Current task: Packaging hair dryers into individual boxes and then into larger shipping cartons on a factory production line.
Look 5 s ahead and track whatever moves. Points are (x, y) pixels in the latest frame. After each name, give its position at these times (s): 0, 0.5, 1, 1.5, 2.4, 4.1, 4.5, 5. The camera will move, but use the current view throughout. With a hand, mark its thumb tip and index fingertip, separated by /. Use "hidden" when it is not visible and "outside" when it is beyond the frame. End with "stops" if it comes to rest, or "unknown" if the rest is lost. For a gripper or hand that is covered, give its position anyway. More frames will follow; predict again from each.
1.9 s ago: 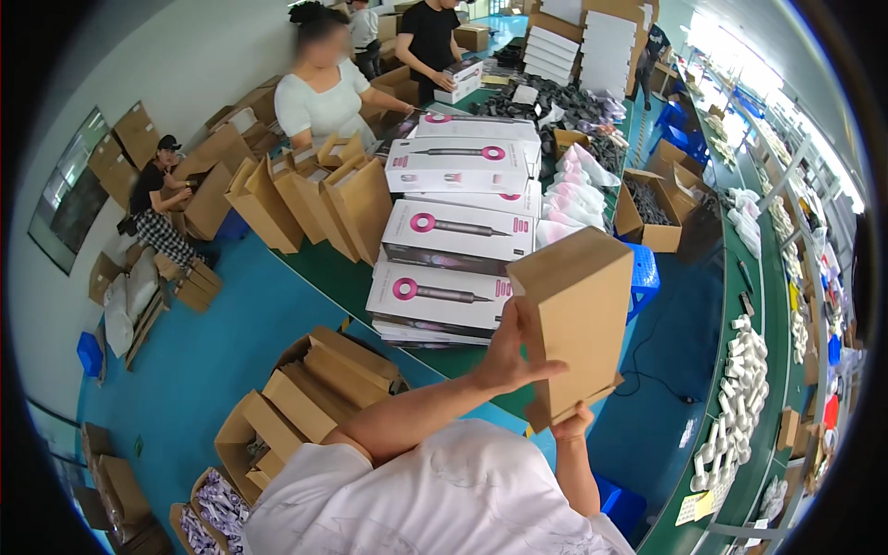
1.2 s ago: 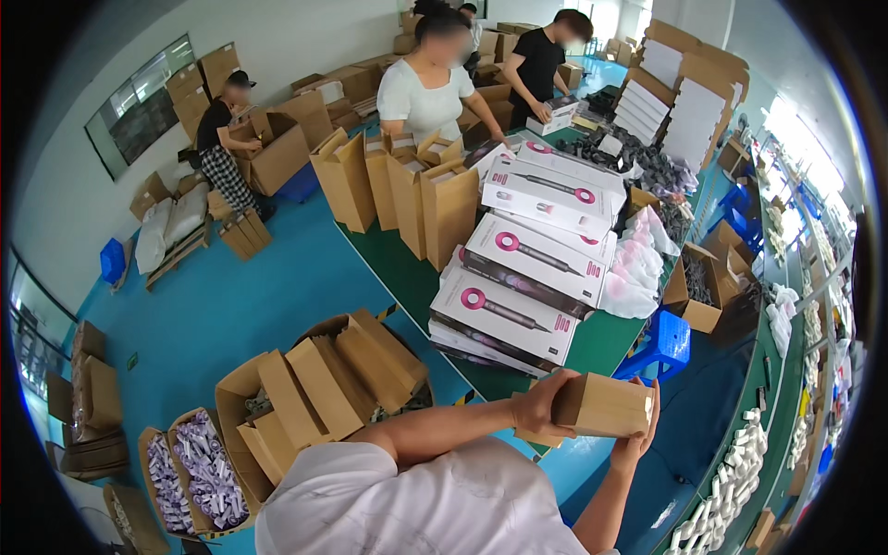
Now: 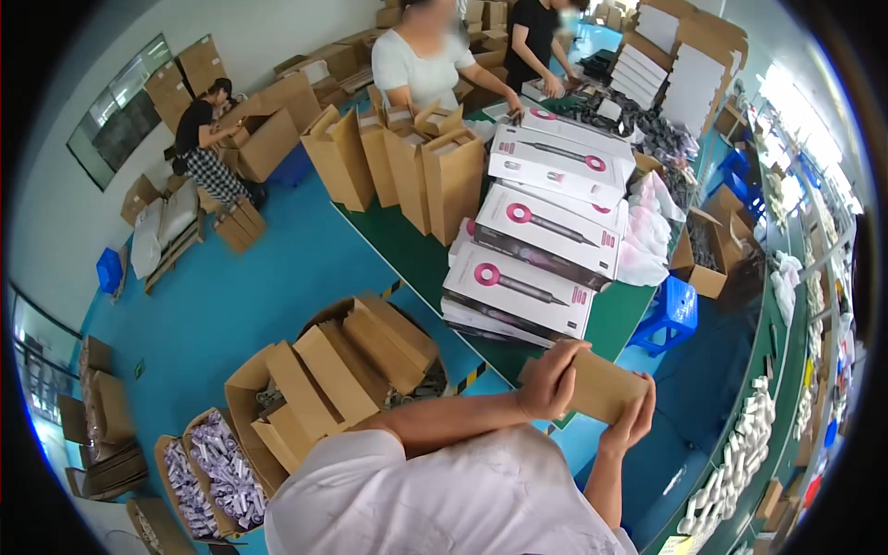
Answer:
brown cardboard carton: (599, 387) (609, 392) (646, 359) (702, 365) (612, 314) (271, 311) (286, 383) (280, 452)
white hair dryer box: hidden hidden hidden hidden (555, 382) (592, 293) (569, 205) (558, 215)
left hand: (570, 374)/(586, 351) (565, 363)/(584, 344) (573, 344)/(582, 315) (566, 363)/(565, 324) (470, 272)/(490, 254) (217, 360)/(224, 337) (260, 421)/(267, 403) (294, 493)/(296, 477)
right hand: (644, 415)/(647, 387) (644, 398)/(641, 377) (648, 368)/(649, 348) (649, 363)/(647, 348) (639, 368)/(655, 349) (659, 333)/(653, 321) (630, 237)/(636, 236) (626, 237)/(628, 229)

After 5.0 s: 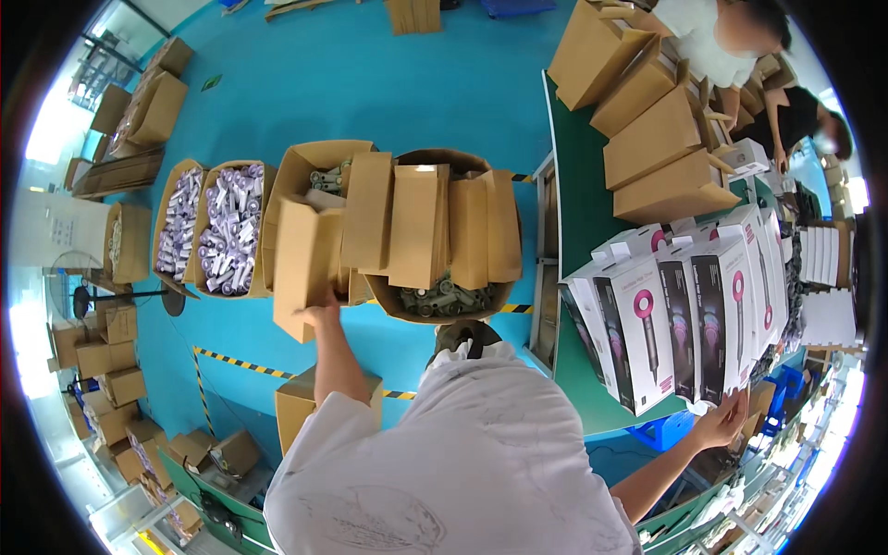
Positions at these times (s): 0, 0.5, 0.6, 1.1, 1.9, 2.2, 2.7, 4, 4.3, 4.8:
brown cardboard carton: (308, 266) (301, 235) (301, 235) hidden hidden hidden hidden hidden hidden hidden
brown cardboard carton: (673, 187) (673, 187) (673, 187) (673, 187) (687, 195) (681, 192) (622, 199) (607, 441) (615, 461) (638, 449)
white hair dryer box: hidden hidden hidden hidden hidden hidden (653, 177) (621, 463) (632, 482) hidden
left hand: (290, 307)/(303, 290) (465, 183)/(462, 170) (552, 185)/(547, 156) (704, 204)/(709, 168) (688, 198)/(690, 167) (684, 195)/(681, 163) (631, 212)/(629, 175) (601, 471)/(647, 452) (616, 494)/(676, 471) (621, 374)/(645, 313)
right hand: (737, 394)/(742, 389) (675, 407)/(679, 401) (658, 417)/(660, 412) (574, 462)/(575, 460) (602, 447)/(605, 444) (597, 446)/(599, 442) (617, 435)/(618, 431) (582, 477)/(635, 450) (564, 479)/(617, 456) (607, 523)/(628, 505)

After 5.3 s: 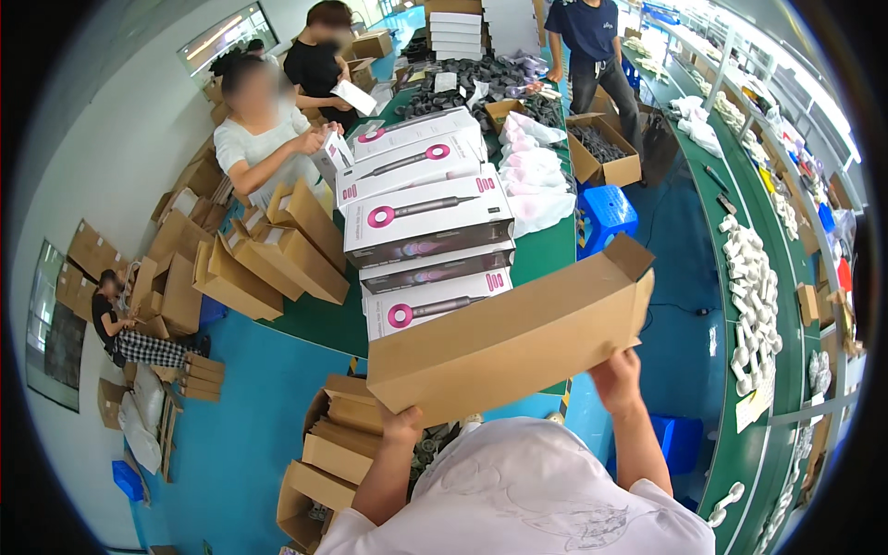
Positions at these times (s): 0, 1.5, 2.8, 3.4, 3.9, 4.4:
brown cardboard carton: (511, 337) (562, 349) (560, 374) (552, 386) (556, 369) (557, 373)
left hand: (416, 411)/(402, 367) (562, 371)/(546, 330) (521, 379)/(532, 359) (507, 378)/(514, 349) (497, 377)/(515, 354) (509, 359)/(512, 336)
right hand: (622, 346)/(612, 322) (609, 358)/(613, 317) (609, 352)/(593, 351) (610, 376)/(586, 377) (612, 369)/(595, 375) (619, 347)/(601, 362)

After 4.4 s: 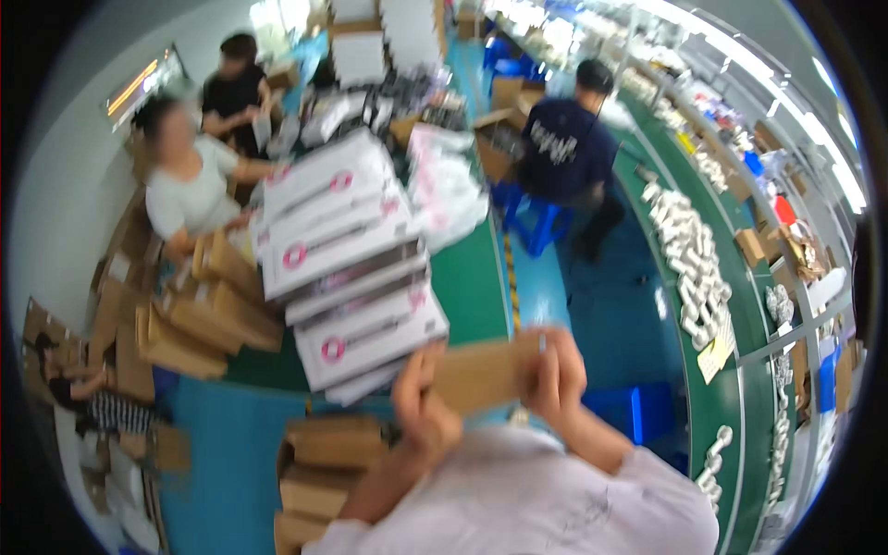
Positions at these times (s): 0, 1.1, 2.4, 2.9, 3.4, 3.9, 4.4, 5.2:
brown cardboard carton: (484, 376) (478, 360) (456, 314) (484, 338) (477, 322) (478, 336) (471, 327) (403, 395)
left hand: (433, 373)/(432, 349) (422, 393)/(425, 351) (366, 305)/(387, 294) (427, 339)/(419, 303) (433, 335)/(432, 318) (429, 348)/(429, 330) (424, 355)/(423, 323) (314, 434)/(305, 401)
right hand: (542, 338)/(528, 356) (534, 326)/(526, 350) (481, 300)/(494, 283) (531, 298)/(528, 297) (525, 299)/(517, 302) (530, 298)/(517, 299) (522, 301)/(515, 300) (515, 292)/(511, 283)

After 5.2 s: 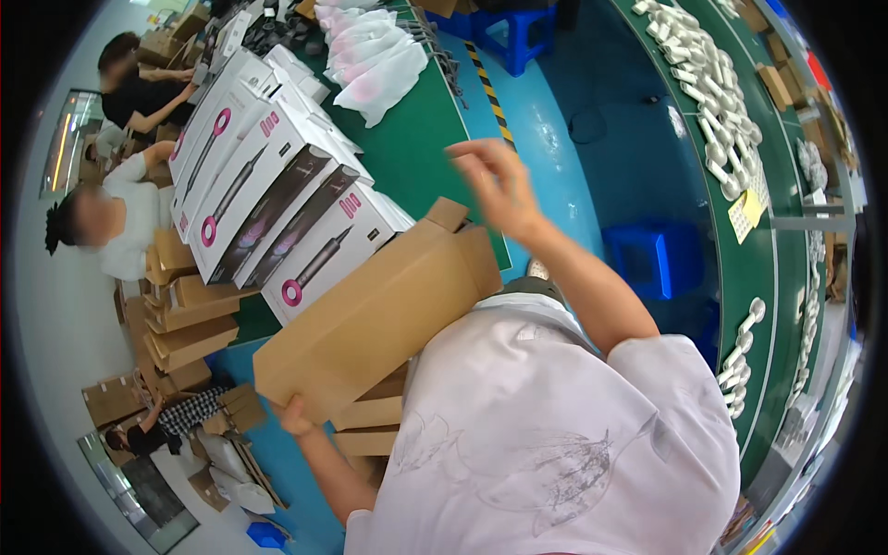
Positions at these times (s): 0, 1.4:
brown cardboard carton: (375, 316) (352, 342)
left hand: (296, 398)/(282, 363) (320, 413)/(308, 380)
right hand: (451, 178)/(445, 163) (418, 295)/(392, 242)

